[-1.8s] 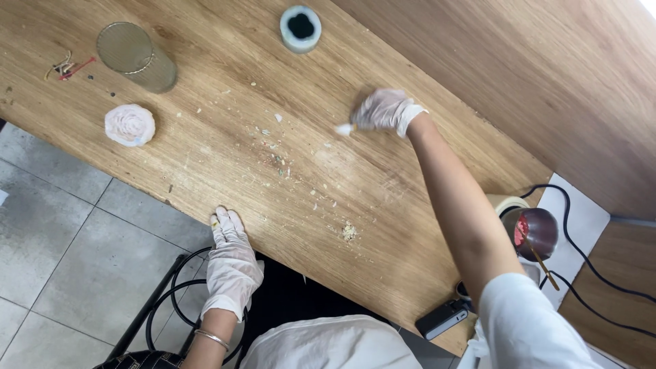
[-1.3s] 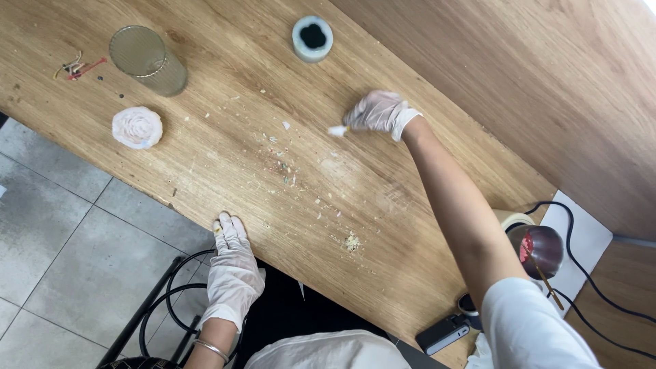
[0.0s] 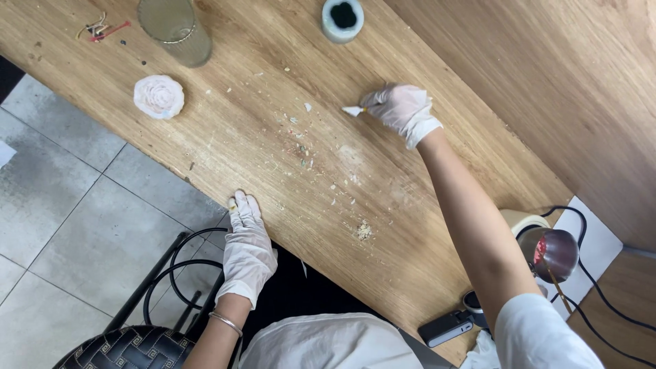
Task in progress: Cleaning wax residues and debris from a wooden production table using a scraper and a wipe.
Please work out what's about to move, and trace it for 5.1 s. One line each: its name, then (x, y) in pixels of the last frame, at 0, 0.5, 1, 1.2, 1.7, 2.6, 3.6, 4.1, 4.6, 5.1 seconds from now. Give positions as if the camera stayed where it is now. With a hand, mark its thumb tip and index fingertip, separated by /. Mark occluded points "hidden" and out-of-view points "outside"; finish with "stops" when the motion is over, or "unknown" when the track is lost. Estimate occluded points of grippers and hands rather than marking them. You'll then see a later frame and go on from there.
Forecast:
yellow scraper with white tips: (371, 108) (340, 83) (353, 142) (352, 87) (345, 103) (350, 134) (300, 46) (314, 89) (355, 153) (380, 166)
pile of wax shavings: (308, 156) (308, 156) (308, 156) (308, 156) (308, 156) (326, 173) (328, 174) (328, 174) (333, 179) (334, 179)
left hand: (269, 243)/(250, 201) (264, 239)/(250, 201) (268, 237)/(254, 201) (263, 239)/(255, 203) (250, 238)/(256, 202) (253, 235)/(258, 201) (261, 237)/(258, 199) (264, 235)/(259, 198) (258, 235)/(261, 199) (265, 233)/(261, 195)
right hand: (369, 111)/(365, 105) (335, 85)/(333, 81) (340, 152)/(340, 151) (329, 98)/(335, 100) (331, 117)/(328, 114) (330, 155)/(339, 140) (277, 61)/(275, 59) (302, 110)/(310, 108) (343, 164)/(338, 163) (360, 154)/(362, 156)

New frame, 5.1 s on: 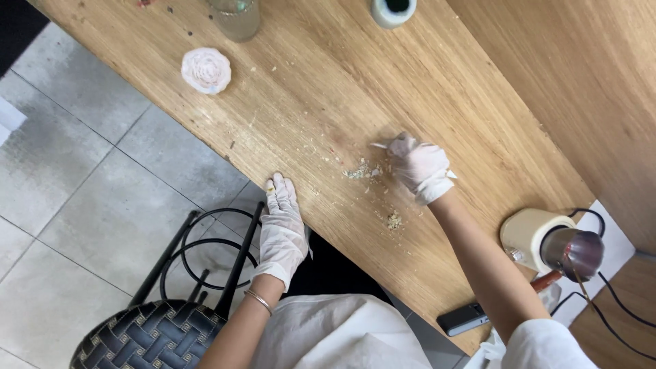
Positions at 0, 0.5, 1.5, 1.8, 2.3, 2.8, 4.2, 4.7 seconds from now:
yellow scraper with white tips: (412, 160) (395, 58) (363, 39) (342, 63) (361, 105) (382, 111) (393, 128) (294, 41)
right hand: (393, 146)/(394, 149) (371, 58)/(371, 59) (342, 48)/(347, 47) (310, 79)/(326, 80) (341, 127)/(347, 118) (359, 117)/(360, 119) (365, 128)/(360, 124) (272, 50)/(274, 56)

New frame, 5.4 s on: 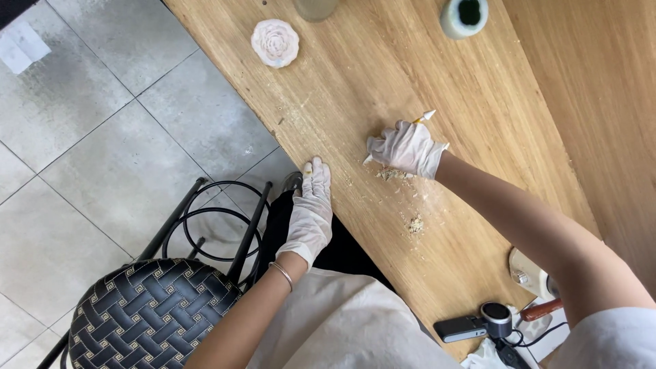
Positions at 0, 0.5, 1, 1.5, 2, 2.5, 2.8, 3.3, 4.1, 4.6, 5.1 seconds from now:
yellow scraper with white tips: (400, 136) (444, 147) (364, 75) (379, 133) (437, 146) (332, 82) (331, 82) (391, 158) (375, 189) (381, 207) (422, 256)
left hand: (312, 198)/(324, 167) (312, 195)/(324, 164) (323, 202)/(324, 163) (286, 210)/(286, 192) (283, 224)/(285, 209) (277, 233)/(277, 221) (271, 235)/(271, 225) (281, 228)/(282, 216) (281, 223)/(284, 209) (279, 209)/(281, 195) (274, 201)/(269, 157)
right hand: (383, 152)/(380, 142) (417, 146)/(412, 140) (333, 83)/(335, 80) (359, 155)/(364, 150) (405, 162)/(399, 150) (308, 83)/(309, 82) (311, 104)/(313, 100) (377, 177)/(378, 175) (371, 192)/(371, 186) (375, 208)/(374, 206) (421, 243)/(418, 248)

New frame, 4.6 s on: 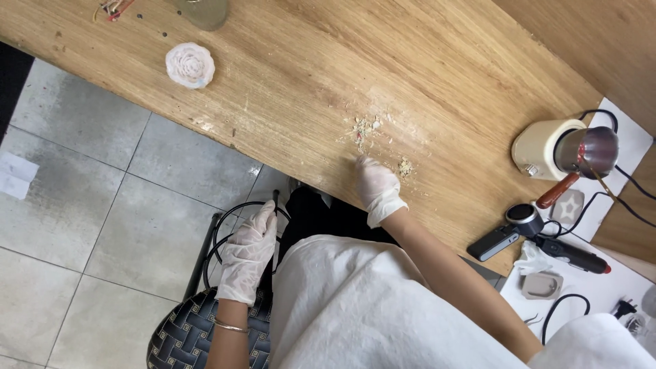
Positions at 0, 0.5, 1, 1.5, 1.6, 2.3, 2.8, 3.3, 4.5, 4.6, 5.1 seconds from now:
yellow scraper with white tips: (367, 164) (429, 186) (424, 177) (403, 164) (399, 159) (427, 149) (439, 146) (428, 122) (412, 105) (418, 91) (392, 97)
ribbed drinking glass: (203, 10) (203, 10) (203, 10) (203, 10) (203, 10) (203, 10) outside (240, 104) (284, 187) (288, 194) (318, 214)
pile of wax shavings: (366, 129) (366, 129) (366, 129) (356, 120) (357, 122) (362, 127) (362, 127) (362, 127) (357, 128) stops
left hand: (273, 217)/(269, 204) (262, 212)/(235, 177) (268, 216)/(239, 182) (261, 180)/(230, 137) (251, 158)/(215, 111) (195, 15)/outside (226, 21)/outside (259, 135)/(231, 68) (307, 211)/(278, 158) (310, 216)/(281, 166) (334, 228)/(309, 191)
right hand: (362, 168)/(361, 166) (419, 176)/(419, 182) (407, 172)/(409, 177) (375, 157)/(374, 161) (374, 152)/(374, 157) (413, 143)/(413, 153) (428, 145)/(430, 151) (411, 127)/(410, 129) (374, 108)/(385, 112) (377, 95)/(382, 99) (362, 111)/(359, 109)

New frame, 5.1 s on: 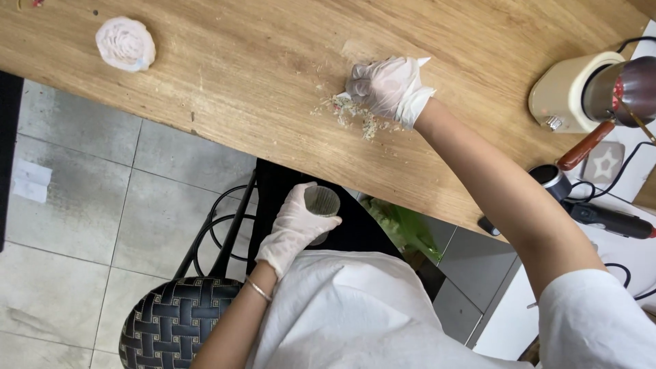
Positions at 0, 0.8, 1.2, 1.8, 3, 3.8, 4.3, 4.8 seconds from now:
yellow scraper with white tips: (382, 78) (396, 183) (408, 141) (443, 136) (508, 165) (508, 165) (508, 165) (482, 146)
ribbed drinking glass: (320, 207) (330, 197) (330, 195) (330, 192) (341, 200) (331, 194) stops
crumpled white wipe: (562, 227) (562, 227) (562, 227) (562, 227) (555, 221) (446, 136) (412, 130) (519, 120)
pile of wax shavings: (355, 113) (357, 121) (341, 112) stops
left hand: (338, 220)/(311, 183) (345, 212)/(323, 184) (346, 208)/(322, 178) (344, 207)/(322, 176) (346, 208)/(327, 175) (342, 207)/(318, 176) (344, 207)/(321, 173) (340, 209)/(317, 178)
right hand: (358, 92)/(356, 90) (357, 157)/(369, 177) (376, 120)/(385, 129) (414, 115)/(417, 114) (551, 214)/(563, 221) (445, 127)/(438, 131) (407, 133)/(407, 132) (469, 141)/(488, 142)

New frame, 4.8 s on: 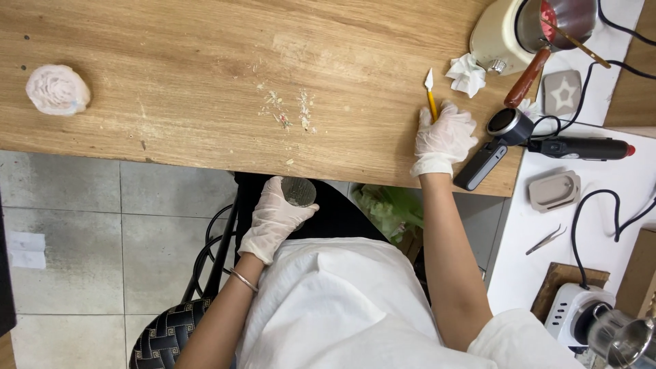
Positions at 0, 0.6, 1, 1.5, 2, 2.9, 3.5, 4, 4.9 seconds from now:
yellow scraper with white tips: (434, 109) (361, 131) (351, 127) (356, 129) (426, 108) (438, 123) stops
ribbed drinking glass: (297, 194) (297, 196) (298, 196) (300, 194) (297, 200) (298, 198) (291, 196) (286, 194) (274, 192)
crumpled white wipe: (466, 75) (466, 75) (466, 75) (466, 75) (466, 75) (340, 94) (338, 70) (282, 183) (290, 50)
left hand: (316, 206)/(288, 181) (316, 209)/(288, 182) (318, 209)/(288, 181) (319, 209)/(291, 183) (317, 209)/(287, 182) (318, 209)/(287, 184) (312, 207)/(280, 185) (304, 207)/(283, 186) (295, 202)/(260, 180)
right hand: (426, 108)/(443, 105) (367, 138)/(364, 107) (354, 130)/(358, 110) (374, 130)/(355, 105) (422, 118)/(423, 89) (344, 107)/(340, 87) (340, 89)/(331, 73) (300, 183)/(282, 175) (291, 57)/(288, 48)

